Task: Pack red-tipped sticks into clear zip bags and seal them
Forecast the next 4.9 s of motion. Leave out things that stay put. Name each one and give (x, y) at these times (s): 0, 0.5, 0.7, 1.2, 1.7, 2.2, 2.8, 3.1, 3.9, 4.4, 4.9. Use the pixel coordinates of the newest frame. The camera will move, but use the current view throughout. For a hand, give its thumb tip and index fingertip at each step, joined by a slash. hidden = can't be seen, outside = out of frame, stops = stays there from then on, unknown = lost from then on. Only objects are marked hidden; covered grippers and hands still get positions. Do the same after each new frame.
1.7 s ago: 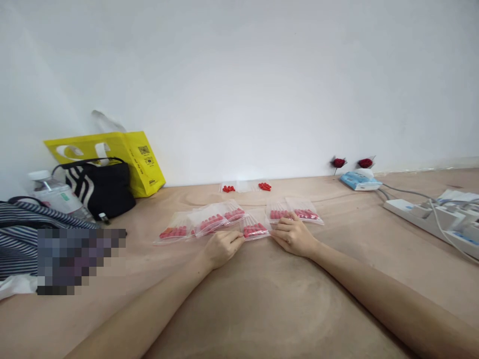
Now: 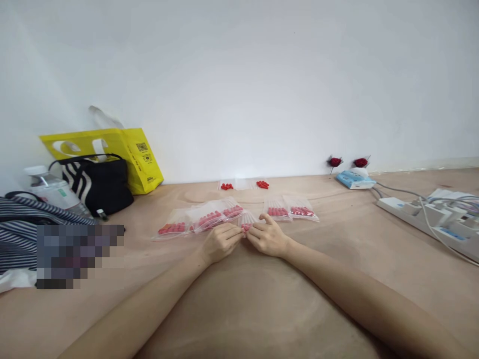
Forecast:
clear zip bag of red-tipped sticks: (247, 222) (247, 224) (247, 226) (248, 226) (249, 225) (249, 226) (247, 227) (246, 226) (289, 201) (292, 204) (294, 205)
clear zip bag of red-tipped sticks: (276, 208) (276, 208) (276, 208) (276, 208) (276, 208) (276, 208) (276, 208) (276, 208) (275, 210) (266, 220) (258, 233)
left hand: (242, 236)/(247, 238) (243, 237)/(248, 238) (242, 237)/(246, 240) (243, 240)/(246, 241) (248, 238)/(252, 240) (251, 238)/(253, 240) (237, 240)/(241, 240) (237, 237)/(233, 242) (264, 227)/(269, 216) (266, 241)/(272, 226) (245, 256)/(250, 245)
right hand: (247, 234)/(251, 239) (254, 234)/(254, 236) (256, 235)/(256, 237) (263, 234)/(265, 237) (261, 236)/(260, 238) (264, 235)/(263, 240) (268, 235)/(266, 239) (269, 234)/(267, 239) (308, 211)/(298, 205) (307, 214)/(301, 206) (269, 257)/(268, 245)

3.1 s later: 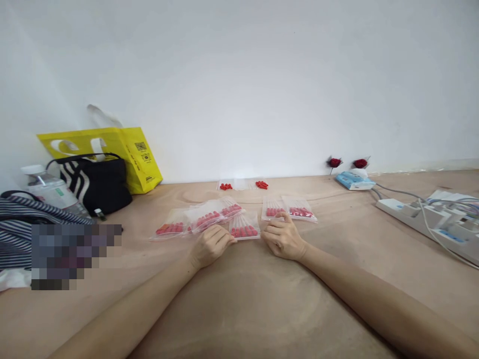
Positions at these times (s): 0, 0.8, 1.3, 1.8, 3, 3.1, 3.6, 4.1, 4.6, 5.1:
clear zip bag of red-tipped sticks: (244, 227) (288, 202) (291, 205) stops
clear zip bag of red-tipped sticks: (275, 208) (274, 211) (265, 221) (256, 234) (253, 228) (253, 228) stops
left hand: (235, 238)/(232, 243) (262, 228)/(268, 217) (265, 242)/(271, 227) (243, 257)/(249, 246) (240, 241)/(243, 244) (241, 242)/(243, 244) (242, 242)/(247, 242) (237, 239)/(242, 238) (248, 238)/(252, 239) (241, 236)/(242, 239)
right hand: (268, 235)/(265, 240) (307, 212)/(297, 206) (306, 215)/(300, 207) (267, 258)/(267, 246) (266, 238)/(265, 238) (258, 241)/(258, 239) (247, 239)/(251, 244) (264, 233)/(264, 237) (256, 237)/(256, 239) (268, 233)/(266, 236)

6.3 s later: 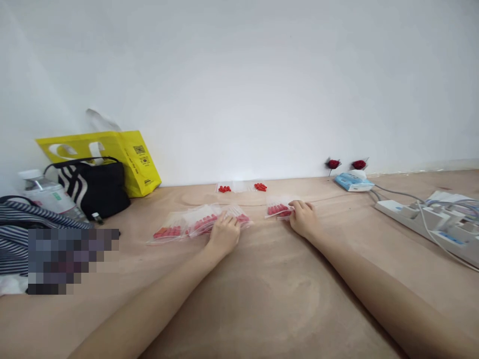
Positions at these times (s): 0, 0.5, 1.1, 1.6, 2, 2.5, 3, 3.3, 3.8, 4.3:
clear zip bag of red-tipped sticks: (238, 216) (246, 239) (251, 232) (249, 231) (248, 231) (246, 230) (246, 230) (242, 229) (246, 214) (257, 207)
left hand: (237, 227)/(238, 229) (234, 262)/(241, 251) (238, 247)/(241, 248) (237, 244)/(240, 246) (237, 244)/(240, 247) (238, 244)/(242, 245) (235, 245)/(241, 247) (234, 241)/(237, 243) (237, 227)/(246, 223) (245, 223)/(254, 211)
right hand: (295, 212)/(288, 209) (265, 261)/(267, 253) (269, 243)/(270, 248) (269, 240)/(270, 246) (266, 239)/(269, 244) (245, 242)/(247, 246) (265, 237)/(265, 242) (267, 234)/(272, 240) (283, 241)/(290, 246) (284, 241)/(290, 245)

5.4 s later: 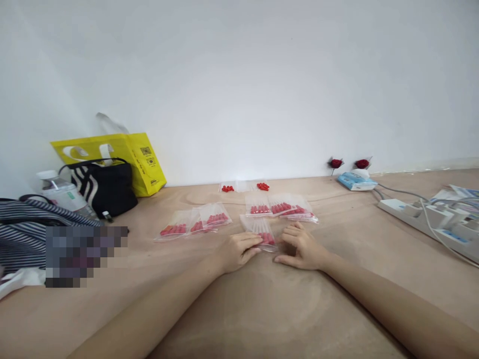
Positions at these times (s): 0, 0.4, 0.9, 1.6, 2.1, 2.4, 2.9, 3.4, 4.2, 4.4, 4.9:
clear zip bag of red-tipped sticks: (259, 233) (256, 232) (256, 231) (253, 229) (251, 229) (253, 230) (249, 236) (239, 222) (265, 206) stops
left hand: (259, 252)/(265, 243) (243, 249)/(250, 246) (241, 244)/(244, 245) (242, 242)/(244, 243) (243, 243)/(249, 245) (241, 244)/(246, 246) (243, 248)/(248, 237) (227, 233)/(233, 223) (246, 220)/(254, 210) (222, 234)/(227, 219) (213, 228)/(222, 223)
right hand: (276, 260)/(279, 249) (272, 247)/(271, 247) (275, 241)/(271, 245) (258, 240)/(257, 242) (249, 241)/(253, 246) (264, 239)/(265, 244) (269, 243)/(269, 249) (268, 249)/(263, 247) (270, 245)/(269, 247) stops

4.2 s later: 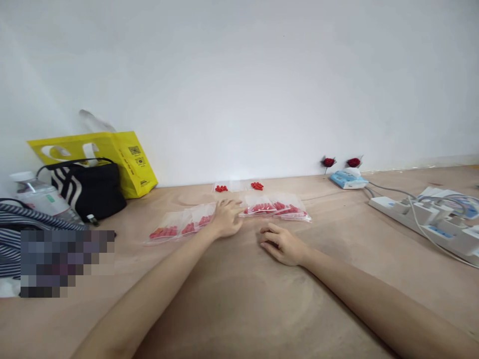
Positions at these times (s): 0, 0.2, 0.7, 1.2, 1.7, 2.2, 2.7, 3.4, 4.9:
clear zip bag of red-tipped sticks: (205, 216) (205, 216) (209, 219) (208, 222) (237, 239) (237, 243) (240, 247) (235, 245) (235, 241)
left hand: (239, 221)/(248, 210) (215, 236)/(221, 220) (206, 230)/(215, 224) (206, 234)/(215, 224) (234, 248)/(240, 250) (235, 254)/(242, 252) (232, 240)/(234, 249) (235, 254)/(241, 246) (242, 259)/(246, 252)
right hand: (264, 246)/(262, 248) (264, 246)/(262, 249) (265, 246)/(262, 249) (264, 246)/(263, 250) (262, 248)/(260, 246) (262, 253)/(261, 259) (253, 243)/(245, 237) (257, 266)/(257, 253) (256, 249)/(257, 254)

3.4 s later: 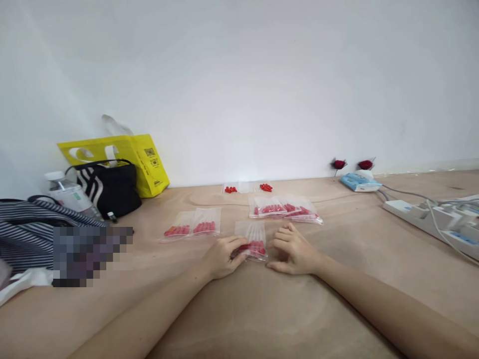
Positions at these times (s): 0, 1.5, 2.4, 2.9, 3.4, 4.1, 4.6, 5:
clear zip bag of red-tipped sticks: (251, 242) (251, 239) (252, 235) (249, 236) (250, 235) (250, 237) (264, 230) (243, 241)
left hand: (247, 252)/(252, 245) (254, 258)/(258, 251) (241, 250)/(244, 251) (253, 250)/(256, 251) (252, 248)/(254, 249) (251, 248)/(249, 249) (216, 243)/(217, 247) (244, 258)/(253, 246)
right hand: (269, 265)/(269, 252) (268, 249)/(268, 254) (272, 244)/(271, 250) (263, 247)/(260, 249) (265, 243)/(262, 247) (266, 246)/(262, 251) (282, 236)/(279, 241) (260, 256)/(253, 257)

